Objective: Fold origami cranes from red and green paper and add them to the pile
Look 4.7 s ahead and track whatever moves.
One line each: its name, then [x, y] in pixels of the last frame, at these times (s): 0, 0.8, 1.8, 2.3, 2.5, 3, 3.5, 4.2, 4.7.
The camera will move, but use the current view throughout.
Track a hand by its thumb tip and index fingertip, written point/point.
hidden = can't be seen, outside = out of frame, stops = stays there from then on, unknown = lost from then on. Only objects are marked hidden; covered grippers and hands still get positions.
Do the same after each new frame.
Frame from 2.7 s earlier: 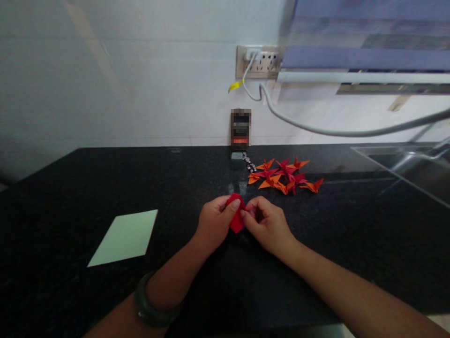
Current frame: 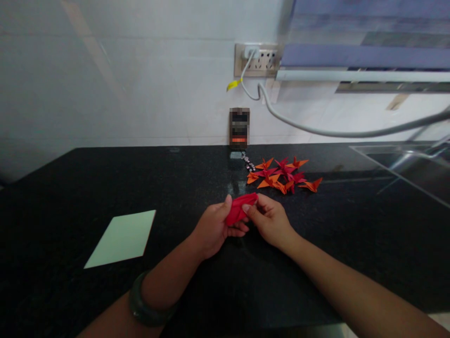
left hand: [234, 196]/[247, 211] [241, 205]/[239, 223] [244, 208]/[247, 209] [242, 206]/[249, 203] [244, 210]/[252, 202] [244, 212]/[250, 205] [243, 212]/[249, 208] [240, 212]/[248, 205] [245, 211]/[250, 205]
right hand: [244, 207]/[243, 210] [240, 214]/[241, 210] [242, 207]/[244, 203] [244, 206]/[241, 201] [243, 207]/[240, 201] [242, 207]/[247, 197] [247, 203]/[246, 205] [253, 201]/[245, 199] [253, 201]/[247, 203]

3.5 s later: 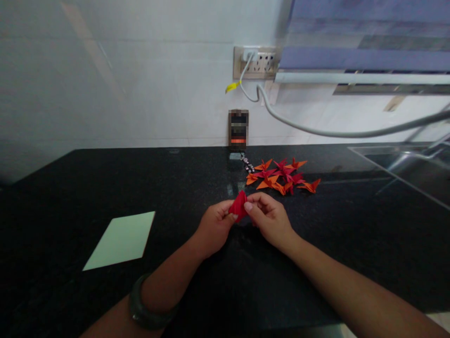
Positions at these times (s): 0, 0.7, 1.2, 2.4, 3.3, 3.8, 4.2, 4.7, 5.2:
red origami paper: [239, 206] [239, 205] [239, 206] [235, 205] [237, 209] [238, 208] [236, 208] [236, 215] [232, 211]
left hand: [242, 213]/[249, 209] [239, 213]/[248, 205] [244, 212]/[249, 206] [242, 213]/[246, 203] [236, 200]/[243, 203] [241, 204]/[245, 203] [237, 202]/[244, 202] [245, 209]/[245, 207] [234, 199]/[238, 203]
right hand: [246, 204]/[245, 206] [252, 202]/[245, 200] [252, 202]/[247, 204] [241, 218]/[232, 213] [245, 206]/[251, 212] [238, 214]/[244, 222] [237, 207]/[244, 222] [239, 217]/[252, 231] [234, 213]/[236, 215]

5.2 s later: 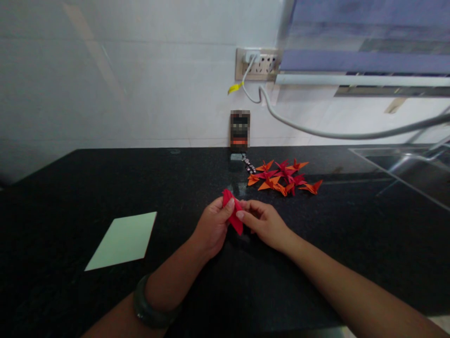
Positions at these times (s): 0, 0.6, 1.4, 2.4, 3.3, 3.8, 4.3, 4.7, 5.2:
left hand: [237, 199]/[240, 204] [235, 198]/[240, 201] [241, 207]/[234, 216] [245, 209]/[244, 212] [243, 206]/[238, 198] [238, 204]/[233, 214] [242, 208]/[239, 210] [240, 205]/[237, 212] [241, 206]/[234, 205]
right hand: [236, 214]/[239, 216] [236, 212]/[241, 226] [236, 222]/[245, 229] [236, 220]/[238, 224] [247, 209]/[243, 213] [240, 221]/[235, 213] [242, 214]/[241, 221] [244, 212]/[248, 227] [246, 211]/[245, 213]

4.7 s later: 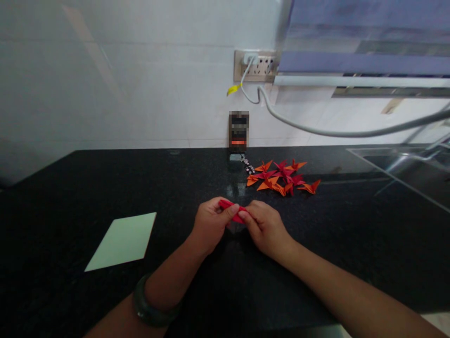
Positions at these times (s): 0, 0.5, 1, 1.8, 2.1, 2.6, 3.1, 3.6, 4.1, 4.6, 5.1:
left hand: [239, 205]/[236, 212] [241, 206]/[233, 205] [240, 211]/[236, 212] [242, 211]/[244, 209] [239, 215]/[242, 213] [240, 212]/[243, 212] [236, 209]/[242, 209] [240, 209]/[242, 205] [243, 210]/[236, 215] [246, 214]/[237, 219] [242, 211]/[231, 219]
right hand: [243, 212]/[247, 227] [245, 211]/[244, 214] [244, 214]/[241, 216] [246, 213]/[237, 215] [243, 215]/[236, 216] [247, 211]/[244, 215] [244, 209]/[244, 210] [243, 208]/[237, 205] [243, 210]/[240, 211] [245, 212]/[242, 217] [243, 208]/[244, 207]

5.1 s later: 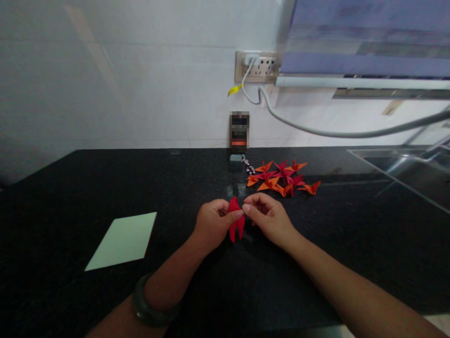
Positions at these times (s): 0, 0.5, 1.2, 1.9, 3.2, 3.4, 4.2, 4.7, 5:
red origami paper: [236, 218] [243, 216] [243, 214] [237, 209] [236, 209] [240, 210] [248, 211] [243, 209] [241, 213]
left hand: [242, 211]/[231, 220] [247, 223]/[244, 228] [247, 219]/[248, 225] [245, 213]/[249, 210] [240, 213]/[241, 207] [246, 215]/[240, 213] [246, 215]/[246, 205] [241, 211]/[244, 209] [237, 209]/[238, 212]
right hand: [243, 208]/[244, 207] [245, 207]/[247, 202] [247, 211]/[248, 214] [246, 227]/[238, 227] [243, 210]/[239, 192] [241, 216]/[235, 193] [243, 214]/[241, 222] [242, 215]/[239, 214] [241, 213]/[240, 221]

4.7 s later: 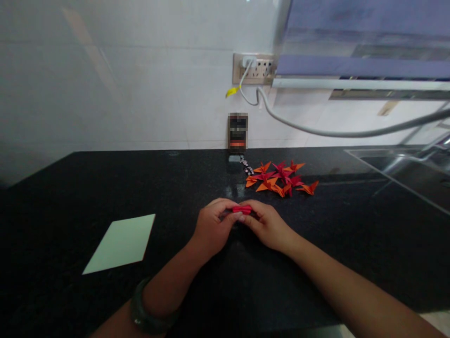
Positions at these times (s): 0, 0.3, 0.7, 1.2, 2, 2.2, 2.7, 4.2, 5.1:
red origami paper: [242, 209] [239, 214] [233, 213] [237, 211] [240, 216] [238, 217] [237, 218] [236, 212] [260, 197]
left hand: [240, 212]/[242, 209] [236, 210]/[236, 213] [233, 205]/[232, 213] [236, 201]/[237, 204] [239, 210]/[238, 213] [238, 208]/[238, 215] [238, 209]/[238, 216] [233, 206]/[234, 210] [234, 205]/[232, 199]
right hand: [240, 216]/[238, 215] [240, 214]/[238, 222] [238, 217]/[238, 197] [242, 209]/[237, 210] [242, 208]/[245, 211] [243, 208]/[246, 209] [245, 216]/[245, 215] [241, 210]/[237, 216] [263, 199]/[266, 201]

